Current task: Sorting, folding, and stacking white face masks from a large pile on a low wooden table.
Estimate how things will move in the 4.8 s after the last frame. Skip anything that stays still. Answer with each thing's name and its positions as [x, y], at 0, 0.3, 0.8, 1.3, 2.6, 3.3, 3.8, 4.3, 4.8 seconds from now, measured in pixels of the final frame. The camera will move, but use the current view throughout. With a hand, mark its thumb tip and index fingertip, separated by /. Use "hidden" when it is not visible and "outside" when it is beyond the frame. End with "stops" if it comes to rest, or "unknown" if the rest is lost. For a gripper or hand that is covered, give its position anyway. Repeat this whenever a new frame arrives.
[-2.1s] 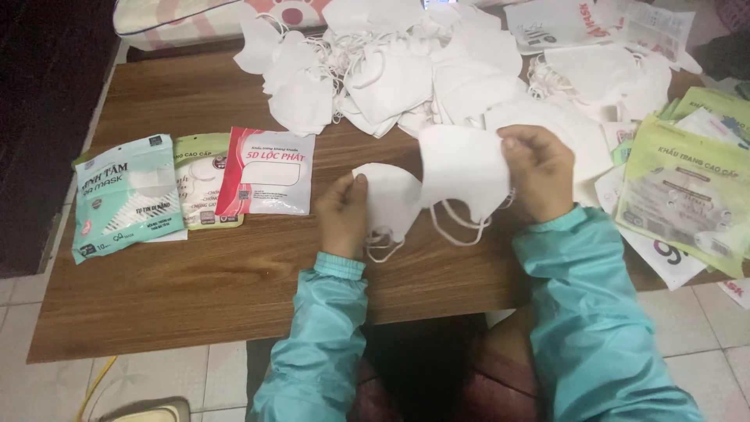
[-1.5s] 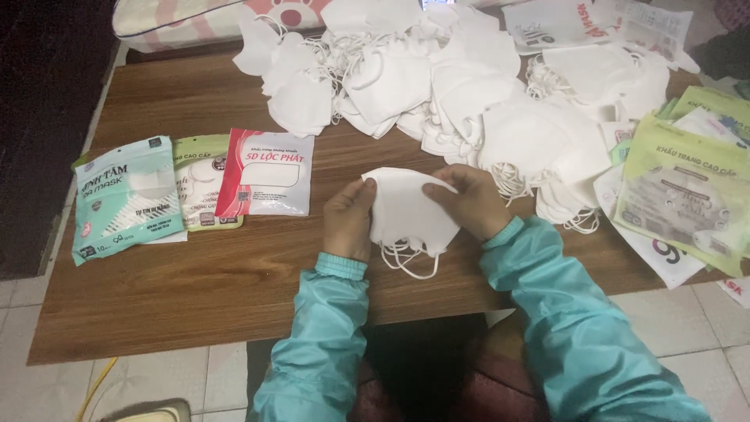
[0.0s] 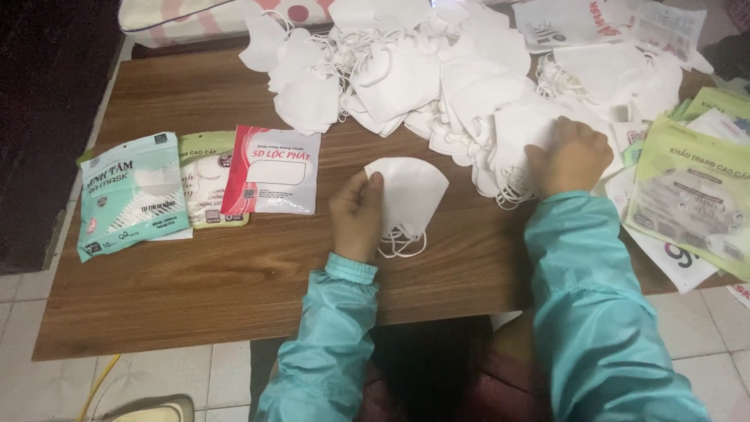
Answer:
white face mask: [530, 135] [530, 131] [520, 142] [431, 195] [414, 200] [406, 194] [406, 194] hidden hidden
white face mask: hidden hidden hidden hidden [537, 132] [531, 131] [464, 173] [424, 206] [415, 200]
left hand: [374, 176]/[379, 169] [375, 179]/[379, 172] [374, 177]/[378, 171] [372, 178]/[376, 175] [387, 190]/[358, 145] [378, 187]/[391, 168] [382, 180]/[388, 169] [396, 186]/[382, 160] [391, 193]/[400, 174]
right hand: [532, 149]/[560, 121] [533, 150]/[553, 133] [546, 139]/[554, 132] [464, 175]/[462, 169] [425, 202]/[427, 183] [539, 150]/[563, 126] [494, 157]/[498, 146] [439, 188]/[439, 176] [504, 135]/[509, 126]

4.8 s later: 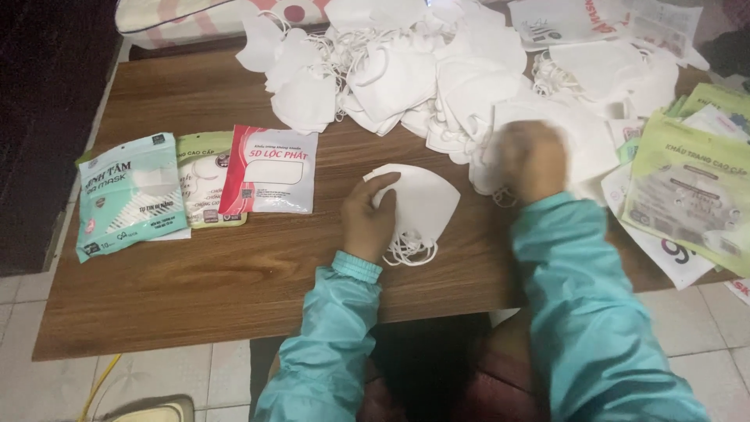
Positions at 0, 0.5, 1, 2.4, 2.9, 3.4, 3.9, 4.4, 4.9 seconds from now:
white face mask: hidden [523, 135] [476, 160] [425, 194] [413, 196] [415, 199] [415, 199] [415, 199] hidden
white face mask: hidden hidden hidden hidden hidden [531, 137] [521, 141] [517, 133] [425, 190]
left hand: [388, 193]/[397, 174] [385, 190]/[391, 175] [375, 182]/[380, 172] [378, 178]/[387, 180] [384, 186]/[380, 165] [384, 191]/[390, 171] [383, 192]/[394, 179] [380, 191]/[390, 177] [385, 174]/[386, 174]
right hand: [500, 135]/[505, 126] [546, 144]/[558, 130] [514, 152]/[518, 138] [458, 169]/[455, 163] [506, 131]/[511, 120] [534, 147]/[569, 119] [525, 154]/[557, 124] [551, 115]/[555, 110] [456, 162]/[453, 154]

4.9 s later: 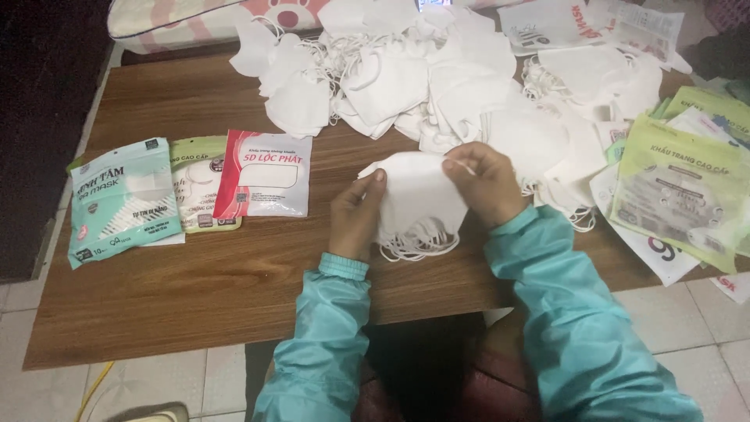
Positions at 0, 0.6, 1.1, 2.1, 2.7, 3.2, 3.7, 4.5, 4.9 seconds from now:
stack of white face masks: [408, 219] [413, 213] [411, 215] [411, 216] [395, 207] [398, 213] stops
white face mask: hidden [516, 143] [512, 141] [415, 206] [397, 194] [400, 199] [394, 206] hidden hidden
white face mask: hidden hidden hidden hidden [514, 140] [510, 141] [438, 166] [405, 202] [405, 202]
left hand: [379, 176]/[381, 176] [379, 184]/[384, 185] [380, 186]/[384, 187] [387, 183]/[393, 184] [348, 174]/[358, 171] [365, 179]/[369, 176] [372, 177]/[376, 170] [373, 189]/[382, 172] [372, 188]/[381, 173]
right hand: [449, 164]/[447, 156] [520, 154]/[554, 122] [538, 128]/[542, 122] [431, 187]/[427, 180] [514, 158]/[546, 128] [521, 156]/[540, 142] [442, 181]/[455, 139] [523, 156]/[565, 121] [518, 157]/[557, 116]

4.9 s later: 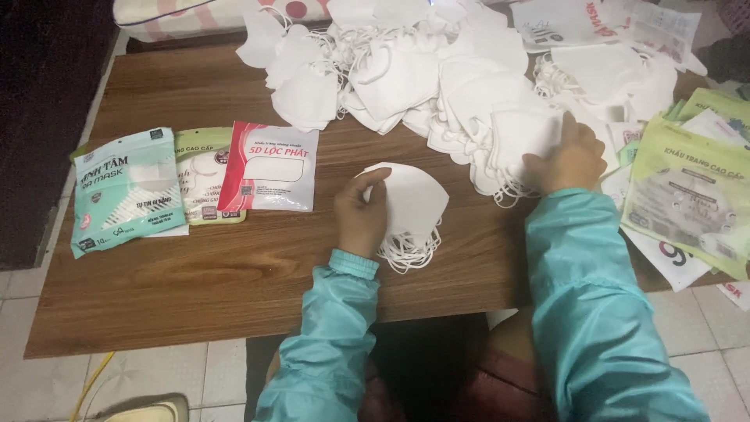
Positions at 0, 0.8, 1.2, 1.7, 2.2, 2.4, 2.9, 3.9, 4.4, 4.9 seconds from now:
white face mask: [524, 141] [514, 134] [457, 153] [411, 196] [413, 202] [413, 202] [413, 202] hidden hidden hidden
white face mask: hidden hidden hidden hidden hidden [519, 137] [518, 140] [412, 205] stops
white face mask: hidden hidden hidden hidden hidden hidden hidden hidden [516, 142] [485, 146]
left hand: [379, 185]/[388, 171] [379, 185]/[389, 172] [380, 174]/[385, 172] [372, 177]/[378, 177] [377, 185]/[383, 166] [378, 184]/[385, 168] [376, 184]/[383, 170] [372, 178]/[377, 175] [370, 181]/[358, 153] [370, 175]/[374, 171]
right hand: [527, 157]/[568, 117] [534, 142]/[545, 127] [471, 171]/[486, 123] [434, 186]/[435, 164] [515, 147]/[515, 145] [525, 157]/[538, 137] [531, 154]/[537, 142] [500, 150]/[498, 144] [529, 159]/[533, 153] [500, 153]/[496, 146]

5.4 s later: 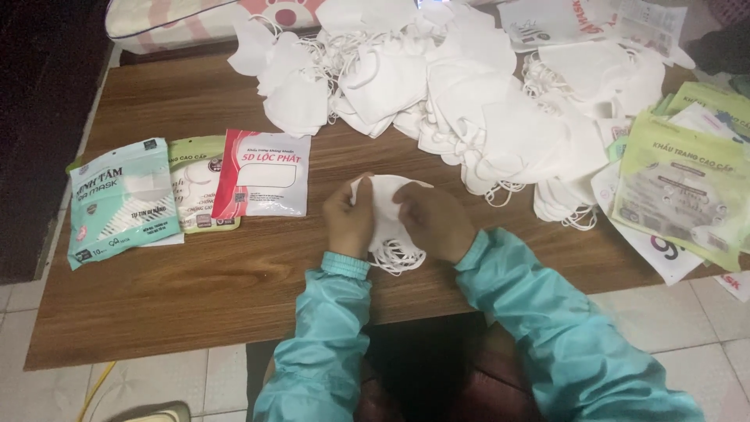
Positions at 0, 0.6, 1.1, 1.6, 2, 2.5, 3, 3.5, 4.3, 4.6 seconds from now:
stack of white face masks: [393, 222] [393, 222] [393, 222] [393, 222] [393, 222] [403, 244] [427, 219] stops
white face mask: [391, 207] [407, 210] [407, 210] [409, 209] [410, 209] [412, 208] [427, 205] stops
white face mask: hidden [518, 135] [495, 119] [396, 185] [390, 194] [333, 195] [316, 213] [321, 220] [346, 226] [362, 216]
left hand: [363, 179]/[370, 176] [376, 183]/[380, 180] [366, 182]/[369, 178] [344, 176]/[357, 169] [348, 176]/[357, 169] [274, 196]/[285, 179] [253, 204]/[263, 190] [280, 199]/[289, 192] [310, 207]/[322, 203] [324, 198]/[338, 196]
right hand: [406, 209]/[398, 201] [521, 158]/[564, 116] [537, 123]/[546, 114] [435, 177]/[436, 172] [419, 192]/[423, 182] [402, 255]/[395, 234] [457, 209]/[440, 189] [442, 200]/[449, 180] [447, 204]/[453, 190] [443, 215]/[451, 191]

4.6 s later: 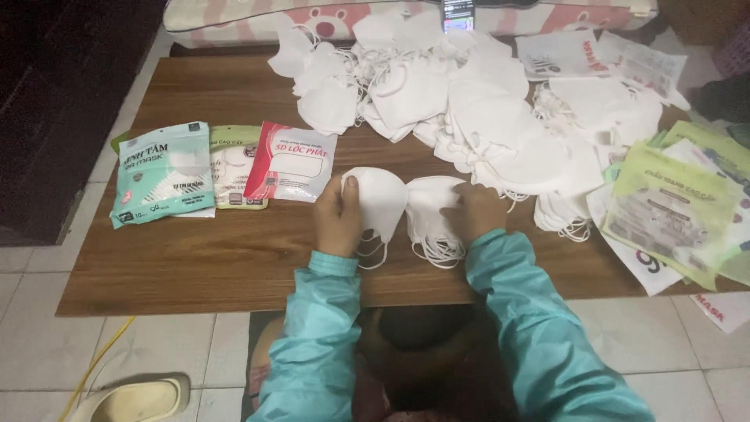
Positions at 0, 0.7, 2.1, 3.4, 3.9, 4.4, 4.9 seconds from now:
white face mask: hidden hidden hidden [434, 206] [434, 206] [420, 212] [370, 214]
white face mask: hidden [435, 190] [440, 204] [368, 207] [373, 220] [365, 215] hidden
white face mask: [436, 205] [391, 230] [367, 216] hidden hidden hidden hidden
left hand: [348, 179]/[359, 180] [352, 204]/[366, 206] [343, 199]/[355, 203] [340, 201]/[341, 174] [351, 207]/[359, 194] [350, 194]/[357, 189] [352, 201]/[338, 173]
right hand: [447, 212]/[456, 192] [405, 226]/[416, 200] [450, 204]/[459, 197] [441, 219]/[459, 194] [444, 219]/[462, 194] [445, 204]/[448, 194] [437, 199]/[442, 189]

